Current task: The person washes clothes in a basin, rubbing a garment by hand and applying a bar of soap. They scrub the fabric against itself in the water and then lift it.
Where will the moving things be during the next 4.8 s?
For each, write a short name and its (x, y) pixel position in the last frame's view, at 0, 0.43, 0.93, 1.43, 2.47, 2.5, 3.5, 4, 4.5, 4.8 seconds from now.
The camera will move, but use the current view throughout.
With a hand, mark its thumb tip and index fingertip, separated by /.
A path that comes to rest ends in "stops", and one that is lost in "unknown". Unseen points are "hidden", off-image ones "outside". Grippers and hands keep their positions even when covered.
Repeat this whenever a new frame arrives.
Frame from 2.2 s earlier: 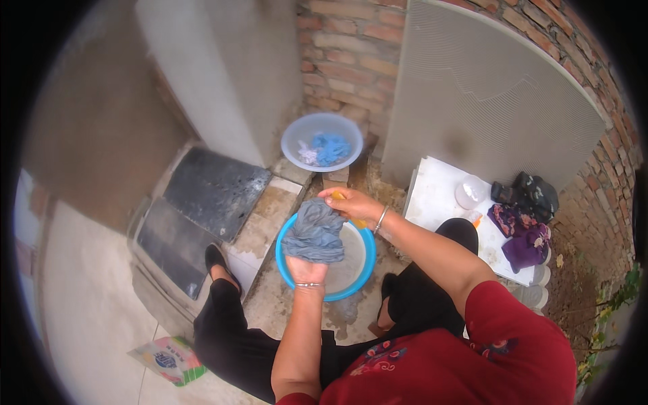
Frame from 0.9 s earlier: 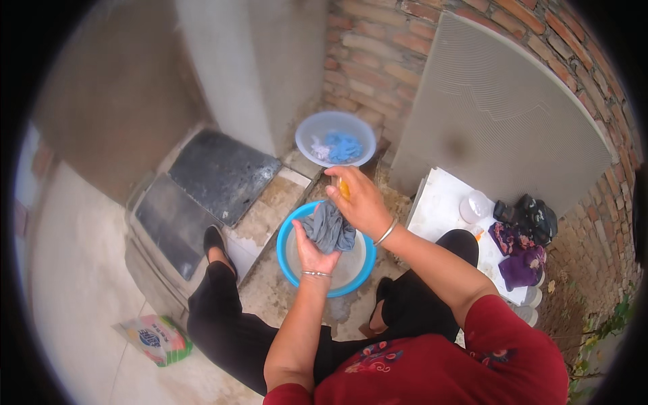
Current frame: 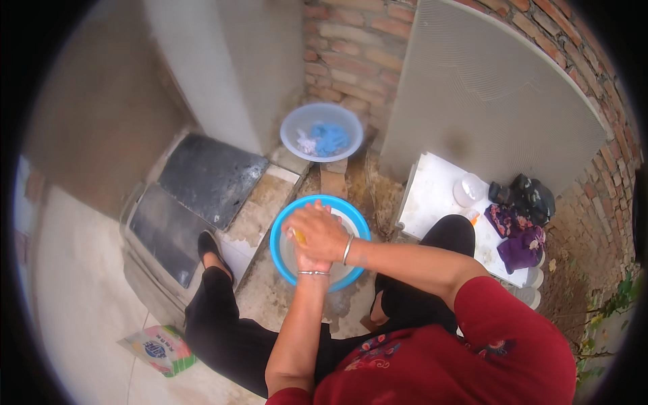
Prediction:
grey garment: (326, 225) (328, 225) (317, 236) (321, 222) (313, 203) (313, 207) (319, 218) (326, 232) (329, 217) (316, 216)
yellow soap bar: (300, 236) (297, 248) (306, 204) (344, 173) (342, 213) (343, 213) (294, 250) (308, 199) (338, 169) (351, 214)
left hand: (300, 220)/(313, 205) (295, 226)/(306, 208) (307, 218)/(316, 206) (296, 215)/(310, 203) (279, 223)/(304, 206) (276, 223)/(301, 204) (292, 228)/(303, 213) (315, 222)/(323, 209) (310, 220)/(317, 205) (291, 215)/(305, 202)
right hand: (295, 228)/(292, 224) (296, 240)/(287, 232) (305, 206)/(296, 197) (329, 180)/(331, 171) (322, 174)/(319, 167) (321, 175)/(319, 169) (290, 234)/(285, 225) (304, 211)/(295, 199) (330, 174)/(330, 161) (335, 205)/(333, 194)

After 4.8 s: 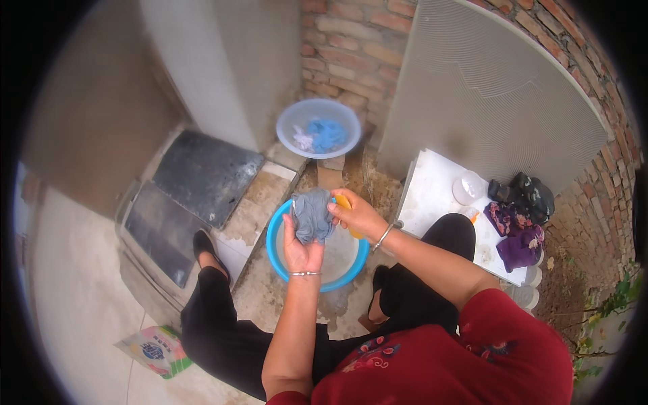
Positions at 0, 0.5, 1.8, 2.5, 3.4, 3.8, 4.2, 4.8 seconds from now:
grey garment: (312, 215) (335, 213) (322, 228) (305, 208) (324, 223) (324, 225) (323, 240) (322, 209)
yellow soap bar: (348, 213) (351, 193) (342, 182) (288, 254) (339, 172) (327, 193) (312, 219) (302, 243)
left hand: (286, 215)/(301, 200) (333, 222)/(338, 219) (280, 224)/(307, 199) (295, 225)/(308, 206) (303, 220)/(318, 206) (305, 220)/(317, 207) (299, 217)/(314, 202) (298, 224)/(314, 207)
right hand: (332, 204)/(329, 193) (337, 189)/(332, 175) (329, 185)/(331, 172) (290, 237)/(285, 229) (322, 161)/(327, 159) (313, 189)/(318, 177) (310, 229)/(299, 206) (300, 245)/(290, 223)

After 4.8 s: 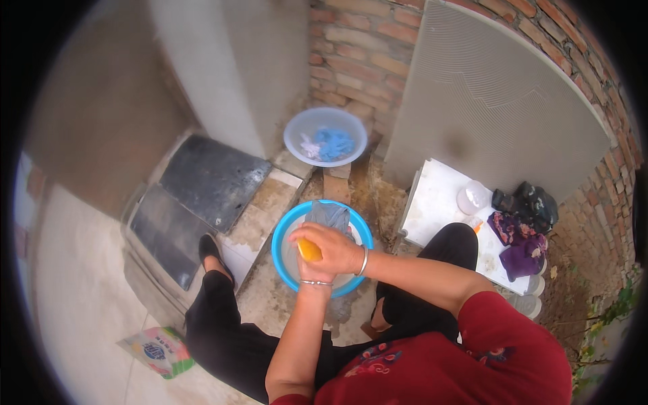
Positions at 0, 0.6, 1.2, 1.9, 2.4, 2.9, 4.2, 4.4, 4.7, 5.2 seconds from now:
grey garment: (329, 217) (335, 211) (328, 229) (328, 216) (317, 247) (331, 256) (331, 255) (315, 244) (321, 244) (311, 240)
yellow soap bar: (309, 249) (304, 239) (348, 196) (360, 178) (342, 195) (317, 201) (316, 187) (345, 191) (350, 188) (334, 208)
left hand: (305, 231)/(321, 215) (309, 234)/(314, 220) (310, 220)/(323, 212) (296, 226)/(296, 221) (343, 235)/(333, 211) (336, 230)/(337, 216) (349, 234)/(342, 216) (341, 229)/(332, 211) (316, 225)/(329, 210) (330, 226)/(323, 205)
right hand: (307, 251)/(298, 230) (305, 243)/(307, 228) (334, 198)/(335, 197) (341, 194)/(343, 178) (335, 210)/(340, 199) (310, 213)/(317, 194) (317, 190)/(327, 187) (327, 199)/(336, 202) (332, 202)/(337, 197) (321, 223)/(333, 205)

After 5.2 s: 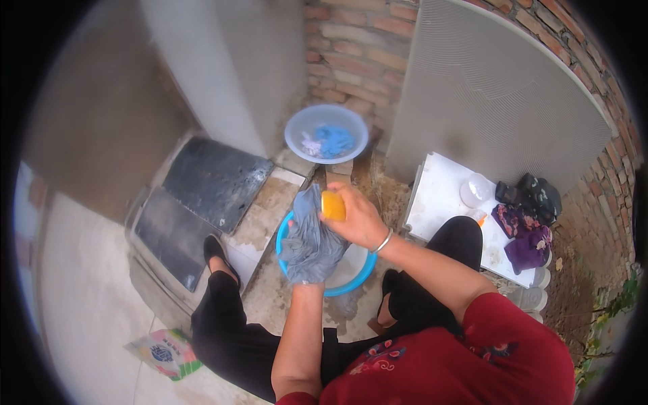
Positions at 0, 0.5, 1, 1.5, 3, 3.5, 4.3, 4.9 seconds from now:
grey garment: (312, 239) (326, 224) (317, 221) (320, 224) (307, 235) (307, 227) (306, 216) (333, 262)
yellow soap bar: (333, 206) (312, 250) (304, 254) (313, 256) (369, 188) (382, 173) (305, 245) (305, 217)
left hand: (329, 224)/(322, 204) (302, 230)/(314, 214) (295, 226)/(307, 211) (299, 231)/(312, 219) (263, 221)/(291, 194) (260, 225)/(287, 199) (296, 222)/(315, 205) (314, 227)/(324, 215)
right hand: (321, 222)/(332, 202) (308, 244)/(303, 229) (284, 254)/(284, 234) (290, 255)/(290, 238) (346, 204)/(348, 202) (353, 189)/(359, 181) (310, 228)/(321, 204) (301, 227)/(307, 215)

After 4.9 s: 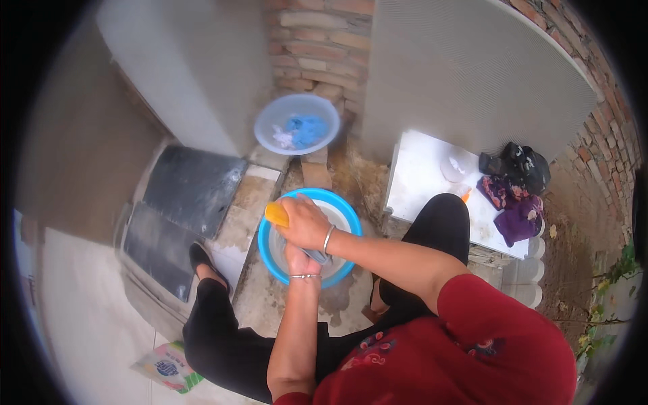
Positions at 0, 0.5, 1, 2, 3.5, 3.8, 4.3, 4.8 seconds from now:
grey garment: (317, 254) (299, 237) (290, 226) (288, 230) (310, 217) (292, 230) (315, 220) (314, 189)
yellow soap bar: (276, 215) (280, 190) (393, 165) (410, 181) (418, 183) stops
left hand: (293, 221)/(301, 208) (294, 225)/(303, 213) (275, 222)/(282, 208) (276, 223)/(284, 211) (303, 225)/(311, 214) (285, 225)/(290, 209) (307, 215)/(312, 201) (302, 192)/(312, 181)
right hand: (278, 223)/(283, 210) (281, 204)/(289, 195) (392, 179)/(400, 166) (412, 184)/(410, 172) (298, 241)/(295, 241) (290, 245)/(281, 241) (308, 203)/(298, 200) (314, 169)/(302, 164)

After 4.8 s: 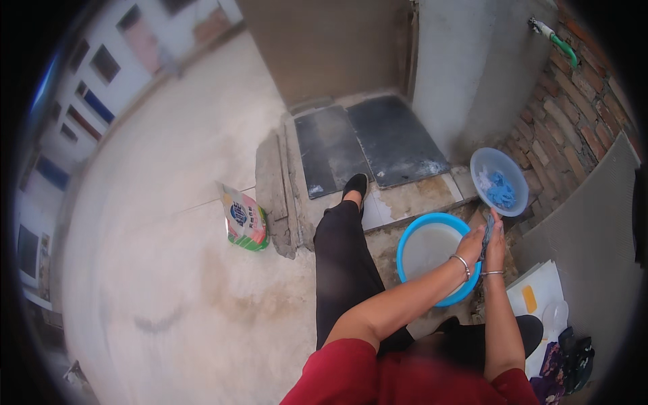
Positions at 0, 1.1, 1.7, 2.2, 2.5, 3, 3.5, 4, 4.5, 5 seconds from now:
grey garment: (487, 233) (492, 257) (487, 258) (477, 246) (475, 248) (476, 256) (466, 245) (451, 244) (463, 257) (456, 250)
left hand: (482, 226)/(489, 227) (483, 242)/(488, 252) (475, 239)/(473, 238) (477, 239)/(474, 232) (475, 236)/(467, 227) (472, 237)/(466, 236) (457, 240)/(463, 236) (449, 243)/(457, 243) (454, 246)/(464, 248) (453, 243)/(463, 244)
right hand: (500, 221)/(493, 211) (502, 244)/(498, 243) (496, 248)/(496, 249) (477, 249)/(484, 236) (487, 249)/(482, 245) (480, 266)/(483, 250) (465, 238)/(468, 242) (451, 246)/(448, 252) (472, 234)/(471, 244) (458, 241)/(460, 251)

